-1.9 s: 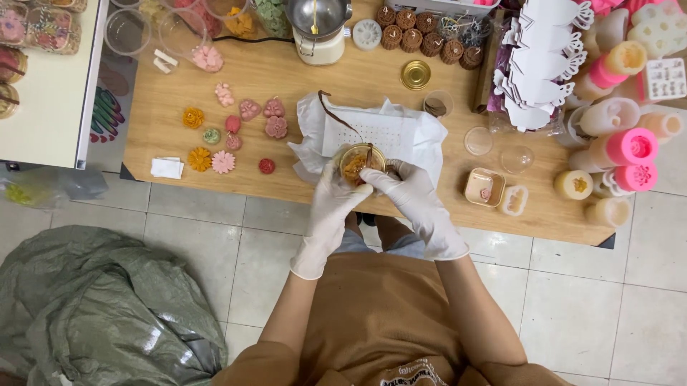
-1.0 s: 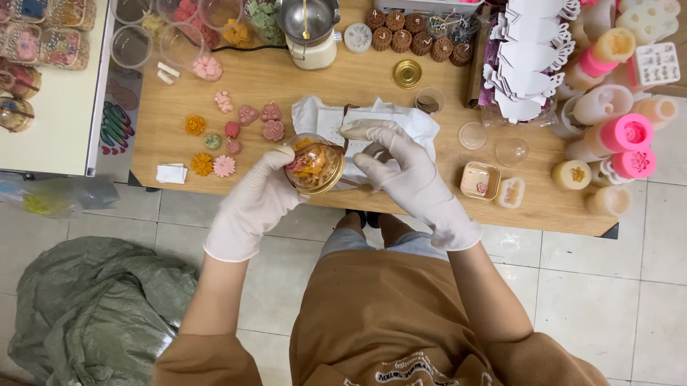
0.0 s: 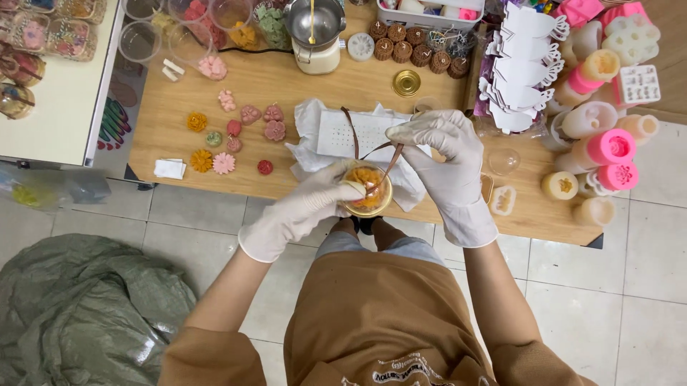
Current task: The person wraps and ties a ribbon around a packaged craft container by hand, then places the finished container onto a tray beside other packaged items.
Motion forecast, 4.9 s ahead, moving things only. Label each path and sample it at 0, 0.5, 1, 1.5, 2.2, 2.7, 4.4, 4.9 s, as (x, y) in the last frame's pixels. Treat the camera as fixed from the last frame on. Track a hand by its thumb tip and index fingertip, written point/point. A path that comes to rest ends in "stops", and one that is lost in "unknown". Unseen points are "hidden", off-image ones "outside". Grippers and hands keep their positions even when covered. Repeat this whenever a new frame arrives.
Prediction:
clear domed flower container with gold base: (365, 189) (378, 191) (384, 192) (393, 181) (397, 183) (396, 185) hidden outside
brown ribbon: (384, 176) (395, 184) (390, 188) (395, 173) (401, 174) (405, 178) outside outside
left hand: (361, 190)/(371, 172) (351, 171)/(378, 168) (351, 174)/(381, 172) (350, 170)/(385, 162) (378, 181)/(389, 166) (389, 189)/(391, 167) unknown
right hand: (401, 146)/(396, 139) (411, 158)/(411, 146) (414, 163)/(416, 156) (423, 156)/(426, 151) (420, 157)/(423, 157) (425, 161)/(429, 158) (403, 51)/(404, 51) (392, 72)/(402, 26)

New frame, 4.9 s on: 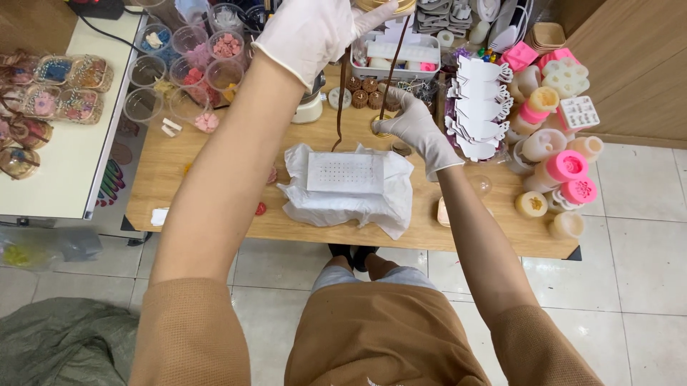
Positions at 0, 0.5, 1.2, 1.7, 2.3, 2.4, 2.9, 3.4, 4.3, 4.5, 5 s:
clear domed flower container with gold base: (383, 5) (381, 112) (358, 156) (364, 173) (358, 178) (356, 172) (357, 162) (347, 115) (350, 111) (350, 110) (356, 126)
brown ribbon: (394, 62) (396, 143) (364, 154) (360, 176) (354, 184) (352, 181) (351, 167) (346, 129) (351, 127) (351, 127) (360, 138)
left hand: (347, 23)/outside (380, 93)/(388, 89) (355, 149)/(349, 144) (352, 177)/(351, 169) (355, 169)/(352, 147) (356, 166)/(351, 142) (347, 154)/(350, 132) (335, 100)/(343, 95) (344, 97)/(350, 91) (345, 96)/(350, 92) (351, 111)/(358, 108)
right hand: (374, 126)/(379, 90) (448, 59)/(414, 52) (382, 139)/(373, 145) (375, 157)/(373, 152) (367, 159)/(368, 148) (364, 154)/(368, 142) (355, 160)/(352, 139) (359, 149)/(357, 148) (348, 155)/(363, 139) (350, 157)/(358, 147) (376, 161)/(373, 157)

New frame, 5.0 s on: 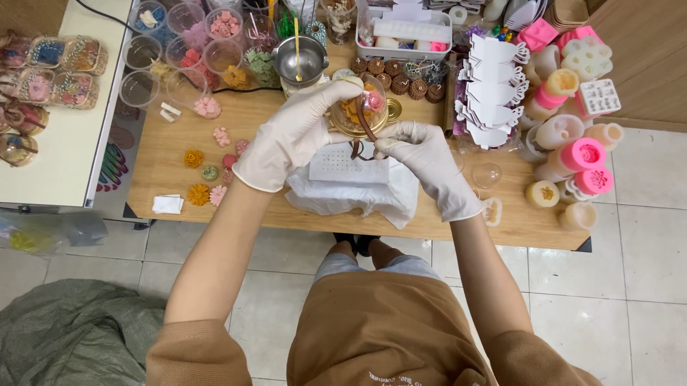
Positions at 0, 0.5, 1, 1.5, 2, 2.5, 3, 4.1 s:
clear domed flower container with gold base: (360, 106) (363, 105) (376, 123) (379, 137) (376, 150) (391, 165) (374, 144) (353, 145)
brown ribbon: (364, 120) (367, 123) (377, 133) (379, 146) (375, 157) (389, 173) (374, 153) (354, 150)
left hand: (353, 89)/(362, 87) (358, 90)/(364, 82) (370, 107)/(377, 104) (371, 119)/(381, 117) (372, 131)/(381, 132) (392, 148)/(400, 147) (367, 127)/(381, 127) (350, 134)/(357, 128)
right hand: (380, 144)/(378, 140) (373, 153)/(371, 151) (374, 137)/(376, 133) (379, 133)/(383, 124) (379, 135)/(380, 128) (367, 150)/(361, 142) (393, 119)/(387, 121) (388, 154)/(389, 160)

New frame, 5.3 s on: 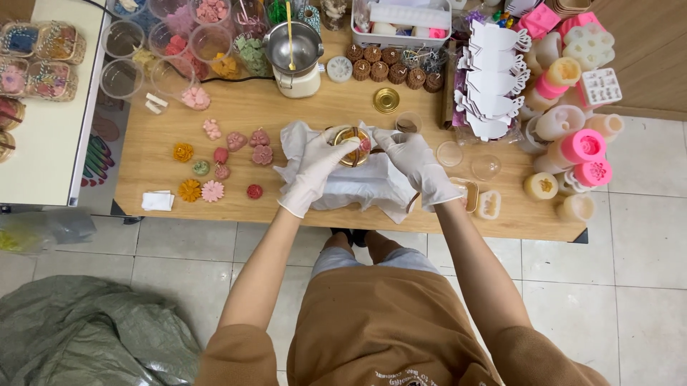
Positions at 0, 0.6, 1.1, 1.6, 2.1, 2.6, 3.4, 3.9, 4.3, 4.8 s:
clear domed flower container with gold base: (350, 146) (352, 147) (350, 149) (351, 147) (354, 149) (351, 152) (353, 161) stops
brown ribbon: (357, 146) (358, 153) (353, 148) (358, 154) (359, 155) (333, 151) (356, 164) (327, 172) (324, 171) (320, 165)
left hand: (356, 142)/(356, 129) (356, 148)/(355, 129) (360, 158)/(355, 132) (352, 148)/(353, 131) (351, 148)/(343, 133) (314, 151)/(305, 151) (321, 188)/(327, 167) (280, 195)/(281, 176) (276, 197)/(274, 183) (258, 155)/(257, 145)
right hand: (376, 134)/(384, 144) (361, 140)/(362, 140) (358, 143)/(363, 150) (361, 143)/(367, 152) (360, 140)/(368, 150) (355, 148)/(365, 147) (355, 151)/(373, 150) (358, 151)/(366, 151) stops

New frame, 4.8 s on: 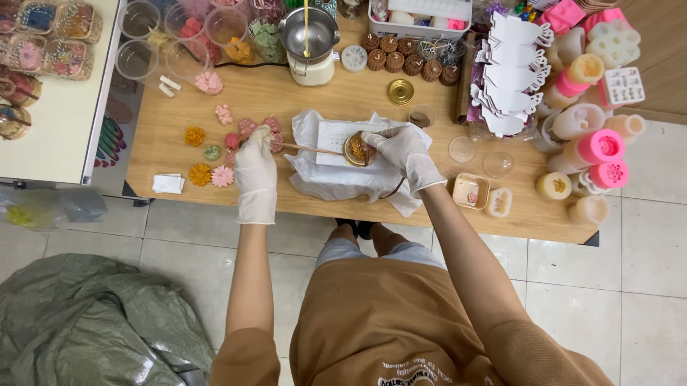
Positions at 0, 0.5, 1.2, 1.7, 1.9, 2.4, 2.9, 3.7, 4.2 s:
brown ribbon: (327, 152) (329, 143) (335, 131) (363, 149) (363, 148) (378, 135) (360, 148) stops
left hand: (266, 139)/(265, 129) (266, 115)/(271, 104) (324, 76)/(326, 54) (327, 61)/(328, 45) (346, 66)/(343, 50) (391, 89)/(388, 69) (367, 92)/(377, 86) (370, 97)/(383, 98) (357, 75)/(369, 68)
right hand: (365, 138)/(372, 140) (365, 137)/(372, 138) (364, 139)/(385, 133) (389, 129)/(392, 107) (402, 105)/(393, 88) (391, 70)/(376, 50) (394, 99)/(372, 70) (380, 85)/(376, 78) (398, 93)/(397, 85)

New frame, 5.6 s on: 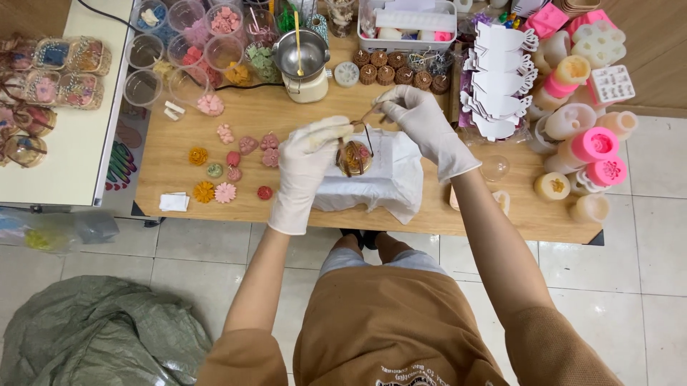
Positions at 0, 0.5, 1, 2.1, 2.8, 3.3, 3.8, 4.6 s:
brown ribbon: (360, 134) (358, 150) (351, 160) (346, 169) (344, 164) (350, 156) (350, 159) (359, 155)
left hand: (340, 143)/(345, 131) (291, 158)/(299, 150) (348, 178)/(320, 142) (348, 196)/(340, 150) (348, 194)/(326, 135) (342, 174)/(324, 150) (339, 173)/(333, 171) (342, 160)/(341, 161)
right hand: (384, 107)/(380, 107) (421, 110)/(413, 107) (399, 139)/(389, 130) (367, 175)/(367, 163) (373, 163)/(372, 148) (385, 158)/(388, 144) (380, 130)/(378, 136) (390, 138)/(389, 145)

